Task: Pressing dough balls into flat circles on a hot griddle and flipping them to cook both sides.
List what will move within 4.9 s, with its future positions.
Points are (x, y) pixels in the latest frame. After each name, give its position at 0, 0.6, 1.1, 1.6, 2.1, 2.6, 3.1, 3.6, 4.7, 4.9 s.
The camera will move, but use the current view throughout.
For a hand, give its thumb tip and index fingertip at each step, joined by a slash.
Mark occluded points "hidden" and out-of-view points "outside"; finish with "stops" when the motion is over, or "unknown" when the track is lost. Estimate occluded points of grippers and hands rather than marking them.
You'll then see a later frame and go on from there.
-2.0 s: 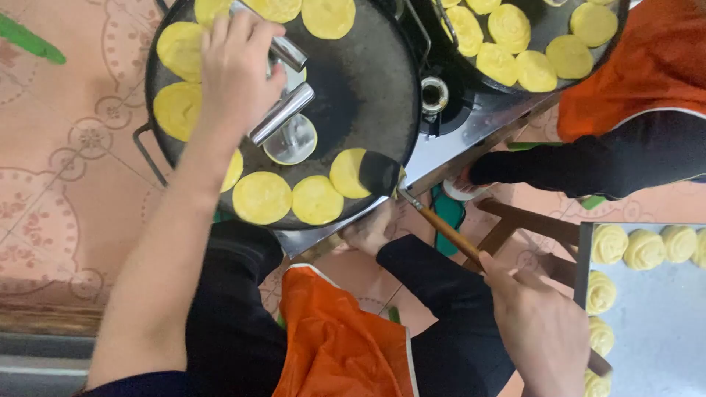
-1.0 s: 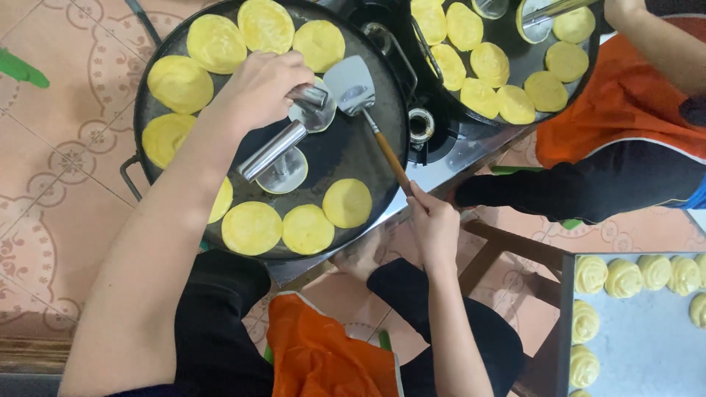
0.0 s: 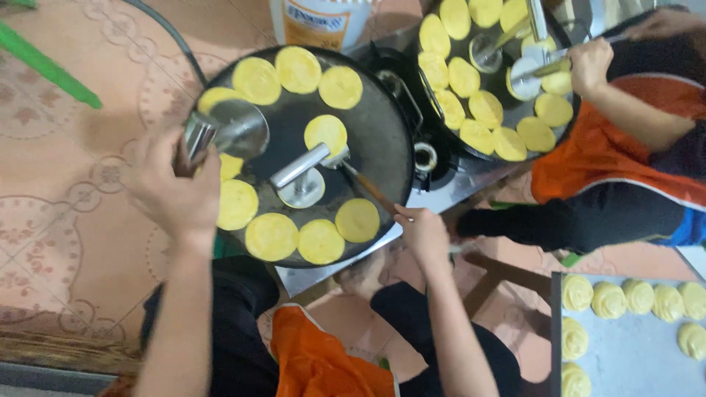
metal spatula with wooden handle: (361, 180) (420, 211) (419, 218) (401, 211) (349, 218) (362, 214) (378, 208) (393, 186) outside outside
steel T-handled dough press: (221, 132) (221, 135) (298, 111) (299, 117) stops
steel T-handled dough press: (300, 178) (300, 178) (300, 178) (300, 178) (294, 175) (259, 158) (206, 170) (258, 172) (291, 167) (291, 167)
flat yellow dough circle: (325, 135) (380, 180) stops
flat yellow dough circle: hidden hidden hidden hidden hidden (277, 193) (324, 144) (353, 150) (387, 144) (387, 144)
left hand: (203, 152)/(195, 143) (204, 142)/(189, 140) (288, 116)/(295, 95) (341, 153)/(306, 151) (294, 173)/(283, 165) (249, 161)/(230, 163) (189, 172)/(171, 187) (254, 176)/(238, 175) (442, 362)/(451, 338) outside
right hand: (401, 218)/(395, 208) (460, 277)/(458, 261) (468, 298)/(468, 279) (444, 288)/(444, 268) (389, 275)/(385, 257) (408, 265)/(401, 249) (419, 270)/(420, 267) (426, 240)/(424, 225) outside outside

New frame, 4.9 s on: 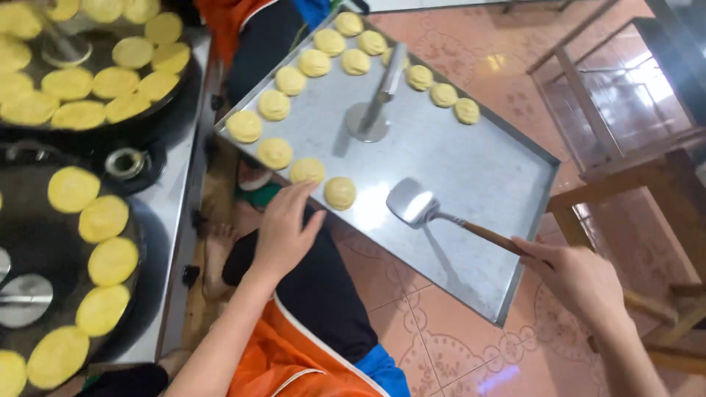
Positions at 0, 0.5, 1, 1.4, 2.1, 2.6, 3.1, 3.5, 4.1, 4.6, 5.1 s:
metal spatula with wooden handle: (463, 224) (427, 200) (378, 181) (371, 177) (393, 194) (319, 190) hidden hidden hidden hidden hidden
steel T-handled dough press: (17, 299) (17, 299) (17, 299) (17, 299) (17, 299) (17, 299) (17, 299) (17, 299) (17, 299) (17, 299) outside
yellow dough ball: (340, 193) (319, 173) (299, 155) (246, 119) (239, 168) (160, 314) (38, 246) (28, 246) stops
yellow dough ball: (307, 172) (306, 165) (279, 146) (258, 130) (227, 166) (107, 341) (52, 379) (30, 371) (54, 276) (36, 287) (36, 287)
yellow dough ball: (275, 153) (275, 153) (275, 153) (275, 153) (197, 168) (66, 370) outside outside outside outside outside
left hand: (323, 209)/(318, 183) (324, 157)/(328, 154) (297, 156)/(291, 141) (260, 124)/(240, 113) (202, 160)/(204, 151) (88, 350)/(61, 354) outside/(31, 385) outside (4, 388)/(6, 387) (59, 323)/outside outside
right hand: (523, 258)/(516, 244) (528, 290)/(475, 220) (447, 225)/(423, 200) (432, 202)/(418, 188) (450, 237)/(444, 222) (178, 277)/(163, 302) (55, 265)/(39, 244) (66, 293)/(36, 350) (45, 267)/(39, 260) (26, 287)/(45, 301) (23, 290)/(11, 273)

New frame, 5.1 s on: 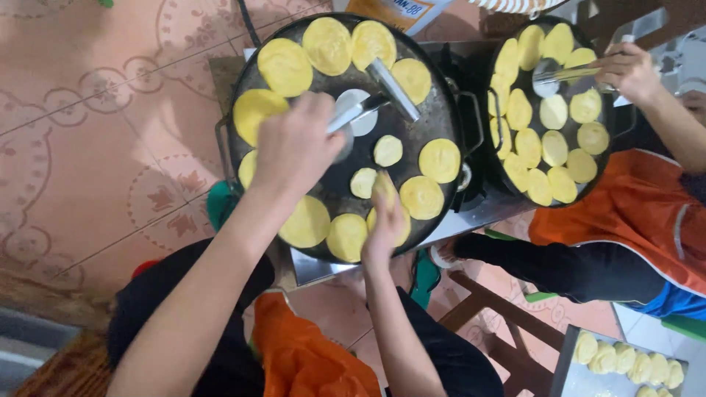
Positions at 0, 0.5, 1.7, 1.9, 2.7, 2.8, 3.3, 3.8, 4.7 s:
steel T-handled dough press: (375, 101) (371, 103) (367, 98) (363, 99) (358, 99) (359, 98) (341, 96) stops
steel T-handled dough press: (340, 125) (225, 107) (224, 98) (228, 99) (235, 103) (239, 103) (286, 117) (397, 174) (368, 173)
yellow dough ball: (384, 190) (330, 131) stops
left hand: (335, 134)/(326, 115) (216, 110)/(198, 115) (220, 100)/(202, 105) (228, 102)/(209, 105) (234, 105)/(212, 109) (237, 104)/(217, 110) (300, 130)/(278, 127) (309, 132)/(301, 113) (303, 119)/(303, 110)
right hand: (375, 190)/(387, 174) (385, 103)/(398, 88) (383, 99)/(389, 77) (378, 104)/(383, 80) (374, 101)/(380, 77) (374, 100)/(380, 77) (339, 121)/(355, 91) (417, 180)/(432, 173) (387, 165)/(390, 163)

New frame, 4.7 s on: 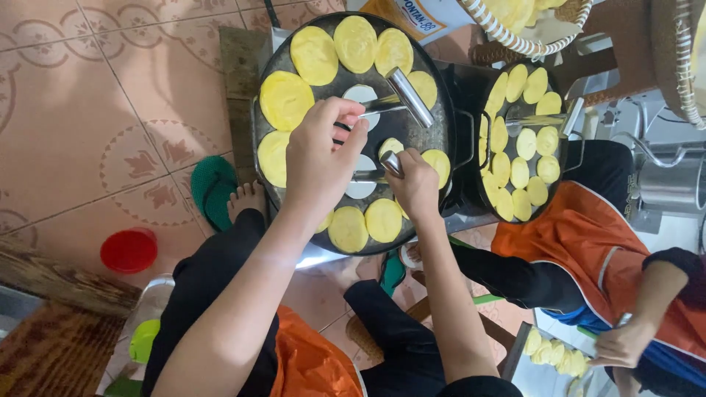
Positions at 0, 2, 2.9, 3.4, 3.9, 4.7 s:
metal spatula with wooden handle: hidden hidden (413, 151) (408, 150) (405, 149) (395, 156)
steel T-handled dough press: (384, 105) (387, 108) (381, 103) (379, 104) (368, 80) (337, 89)
left hand: (366, 123)/(363, 114) (391, 107)/(389, 90) (378, 106)/(380, 93) (376, 106)/(380, 92) (356, 68)/(351, 67) (299, 84)/(285, 117)

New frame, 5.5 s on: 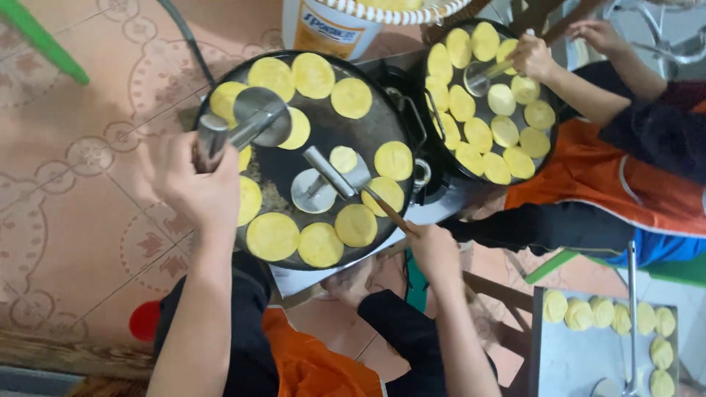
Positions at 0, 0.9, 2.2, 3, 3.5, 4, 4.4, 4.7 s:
metal spatula with wooden handle: (372, 196) (429, 185) (438, 197) (445, 208) (368, 225) (344, 215) (339, 222) (368, 234)
steel T-handled dough press: (243, 128) (366, 119) (375, 137) (354, 133) stops
steel T-handled dough press: (320, 183) (320, 183) (320, 183) (320, 183) (292, 179) (298, 180) (288, 173) (239, 146)
left hand: (213, 135)/(206, 143) (356, 113)/(359, 102) (367, 126)/(372, 126) (365, 176)/(362, 150) (290, 184)/(295, 169) (289, 179)/(297, 170) (273, 174)/(277, 161) (231, 147)/(207, 141)
right hand: (409, 238)/(405, 224) (439, 248)/(442, 229) (443, 251)/(451, 238) (453, 266)/(461, 251) (390, 276)/(389, 258) (378, 265)/(376, 248) (377, 261)/(373, 244) (401, 270)/(394, 255)

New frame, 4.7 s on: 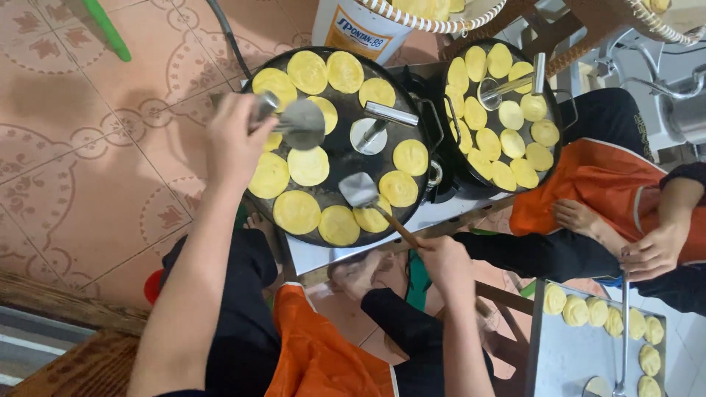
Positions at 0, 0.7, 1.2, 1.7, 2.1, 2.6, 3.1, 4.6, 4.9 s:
metal spatula with wooden handle: (387, 218) (354, 205) (358, 192) (351, 161) (405, 268) (462, 313) (391, 250) (345, 221) (354, 241)
steel T-handled dough press: (286, 120) (244, 104) (249, 108) (248, 100) (351, 167) (359, 170) stops
left hand: (279, 120)/(261, 111) (235, 107)/(214, 110) (241, 107)/(216, 106) (238, 103)/(216, 100) (349, 161)/(353, 155) (357, 204)/(358, 170) (225, 226)/(203, 211) (191, 228)/(196, 229) (188, 230)/(191, 230)
right hand: (416, 253)/(409, 240) (382, 255)/(384, 238) (379, 237)/(382, 221) (382, 194)/(380, 180) (430, 323)/(429, 305) (462, 375)/(464, 358) (424, 300)/(418, 278) (386, 260)/(375, 241) (397, 267)/(387, 259)

